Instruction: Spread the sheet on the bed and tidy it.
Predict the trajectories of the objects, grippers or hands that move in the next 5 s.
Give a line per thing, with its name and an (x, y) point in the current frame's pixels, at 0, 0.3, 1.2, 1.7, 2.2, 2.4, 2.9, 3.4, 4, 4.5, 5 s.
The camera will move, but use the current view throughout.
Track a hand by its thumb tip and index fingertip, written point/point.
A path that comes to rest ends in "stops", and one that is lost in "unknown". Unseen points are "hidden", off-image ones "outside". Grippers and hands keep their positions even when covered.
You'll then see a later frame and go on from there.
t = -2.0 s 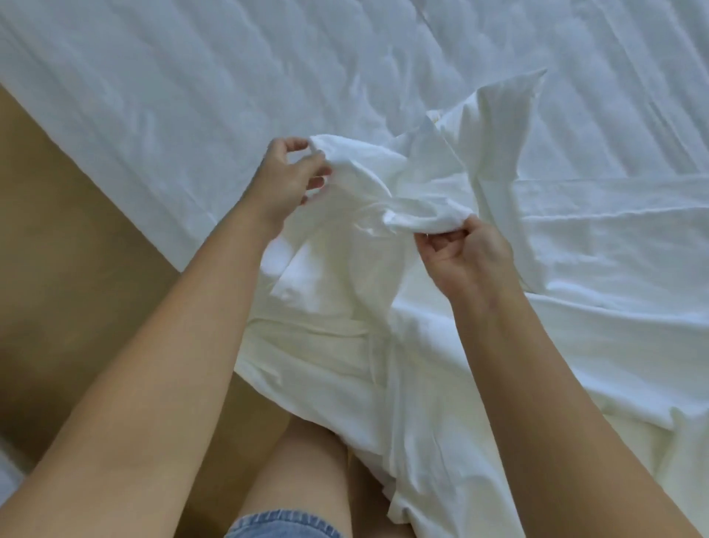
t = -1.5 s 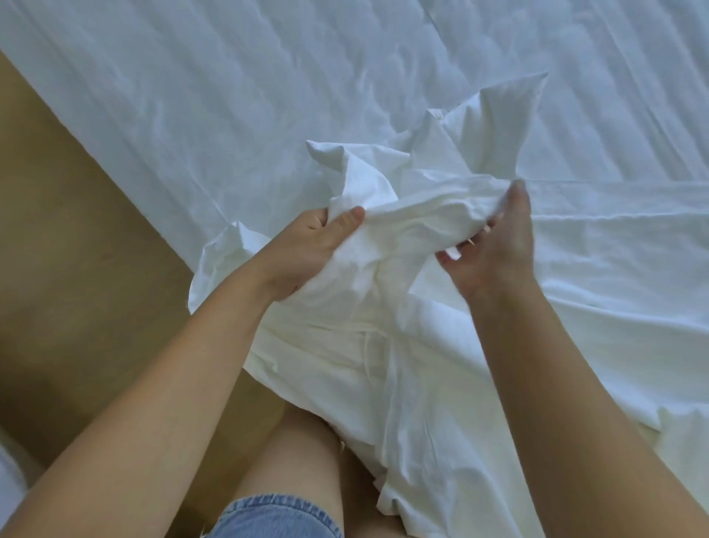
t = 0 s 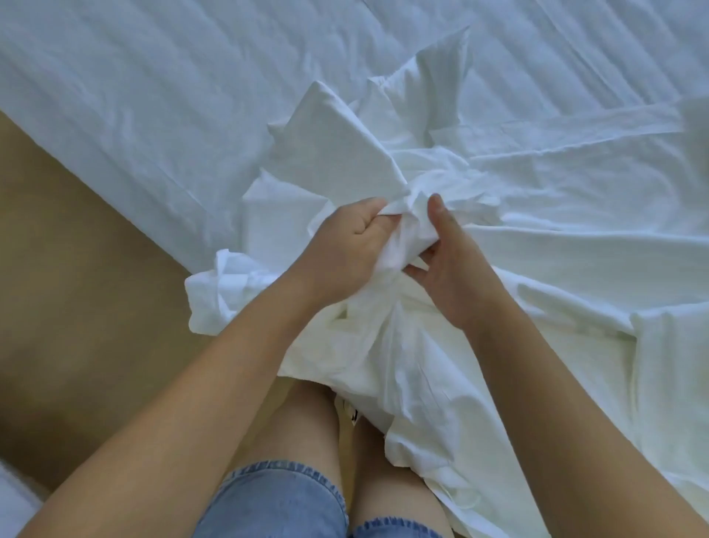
white bed sheet: (465, 333) (559, 321) (566, 369) (545, 350) (539, 313) (539, 313) (563, 339) (541, 308) (516, 300) (475, 292) (450, 250)
left hand: (395, 204)/(392, 241) (418, 231)/(417, 254) (603, 323)/(632, 315) (443, 262)/(443, 256) (553, 426)/(555, 407) (573, 481)/(564, 464) (635, 502)/(649, 512) (623, 301)/(600, 263) (511, 228)/(515, 206) (354, 268)/(366, 262) (336, 129)/(372, 118)
right hand: (426, 197)/(397, 203) (512, 206)/(503, 217) (472, 497)/(444, 416) (449, 423)/(445, 423) (568, 485)/(587, 489) (607, 507)/outside outside (550, 394)/(529, 387) (409, 305)/(422, 315) (265, 285)/(318, 307) (245, 236)/(244, 273)

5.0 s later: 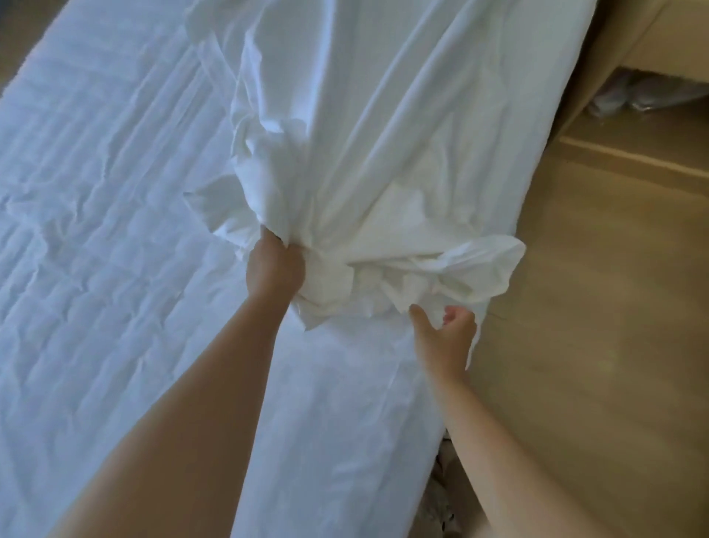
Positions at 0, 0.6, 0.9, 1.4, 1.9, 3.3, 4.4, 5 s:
white bed sheet: (354, 155) (358, 172) (350, 174) (328, 130) (296, 157) (291, 151) (311, 199) (344, 234)
left hand: (291, 246)/(273, 226) (258, 177)/(254, 167) (239, 190)/(207, 163) (264, 194)/(251, 167) (217, 165)/(184, 134) (246, 155)/(257, 153) (377, 284)/(352, 257) (378, 365)/(389, 340)
right hand: (409, 305)/(444, 304) (328, 263)/(362, 259) (390, 246)/(426, 258) (283, 128)/(293, 112) (244, 245)/(237, 204) (338, 184)/(336, 185) (382, 282)/(399, 279) (438, 393)/(449, 374)

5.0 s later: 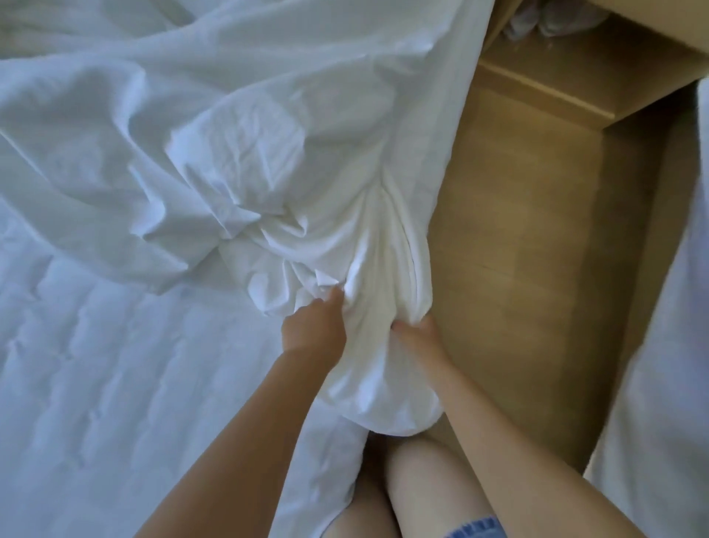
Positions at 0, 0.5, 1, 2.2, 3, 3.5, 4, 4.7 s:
white bed sheet: (266, 166) (259, 132) (259, 132) outside outside outside outside outside
left hand: (328, 307)/(336, 281) (394, 241)/(372, 193) outside outside outside outside outside outside
right hand: (387, 325)/(394, 306) (419, 203)/(429, 189) outside outside outside outside outside outside

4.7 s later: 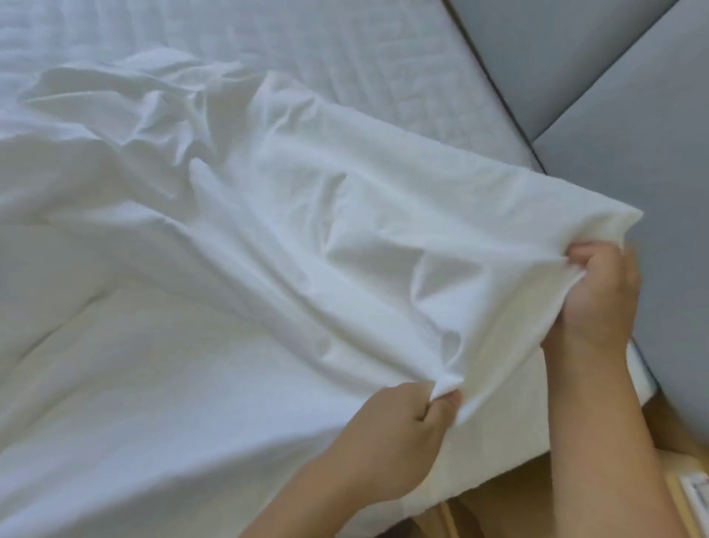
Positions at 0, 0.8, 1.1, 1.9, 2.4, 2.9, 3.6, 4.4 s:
white bed sheet: (266, 277) (205, 317) (243, 320) (256, 324) (256, 324) (256, 324) (265, 339) (279, 352)
left hand: (452, 372)/(417, 417) (439, 362)/(463, 383) (520, 387)/(508, 427) (406, 497)/(378, 465) outside outside outside outside
right hand: (567, 251)/(573, 246) (482, 411)/(445, 413) (652, 402)/(581, 376) (499, 442)/(504, 455) outside outside outside outside

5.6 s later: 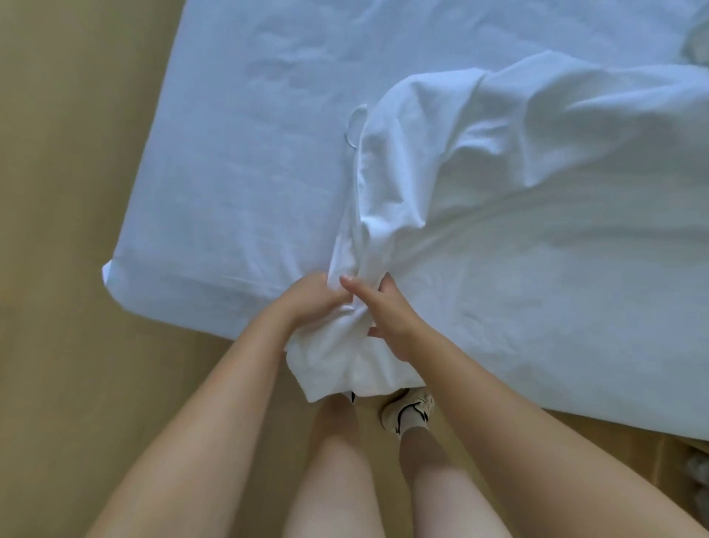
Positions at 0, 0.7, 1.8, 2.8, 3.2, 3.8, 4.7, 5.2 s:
white bed sheet: (521, 233) (508, 211) (505, 235) (425, 284) (418, 267) (420, 282) (439, 253) (437, 240)
left hand: (360, 294)/(356, 302) (220, 204)/(195, 221) (253, 323)/(259, 297) (346, 136)/(340, 192) outside (476, 36)/(463, 54) outside outside
right hand: (336, 279)/(353, 269) (350, 105)/(352, 87) (299, 244)/(305, 233) (186, 262)/(176, 247) (203, 81)/(287, 138) (259, 49)/(279, 25) outside outside

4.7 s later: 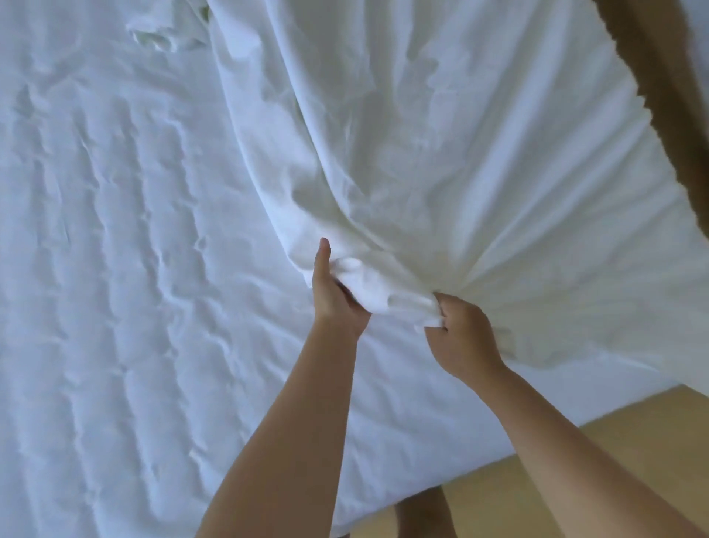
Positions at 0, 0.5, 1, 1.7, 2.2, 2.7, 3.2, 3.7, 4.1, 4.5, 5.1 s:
white bed sheet: (454, 166) (450, 165) (358, 201) (262, 272) (232, 307) (98, 317) outside outside outside outside outside
left hand: (335, 239)/(366, 242) (276, 205)/(284, 202) (210, 311)/(188, 326) outside (79, 320)/(136, 330) outside outside outside outside outside outside
right hand: (431, 323)/(426, 318) (415, 355)/(413, 322) (324, 425)/(307, 341) (104, 450)/(160, 406) (147, 439)/(121, 436) outside outside outside outside outside outside

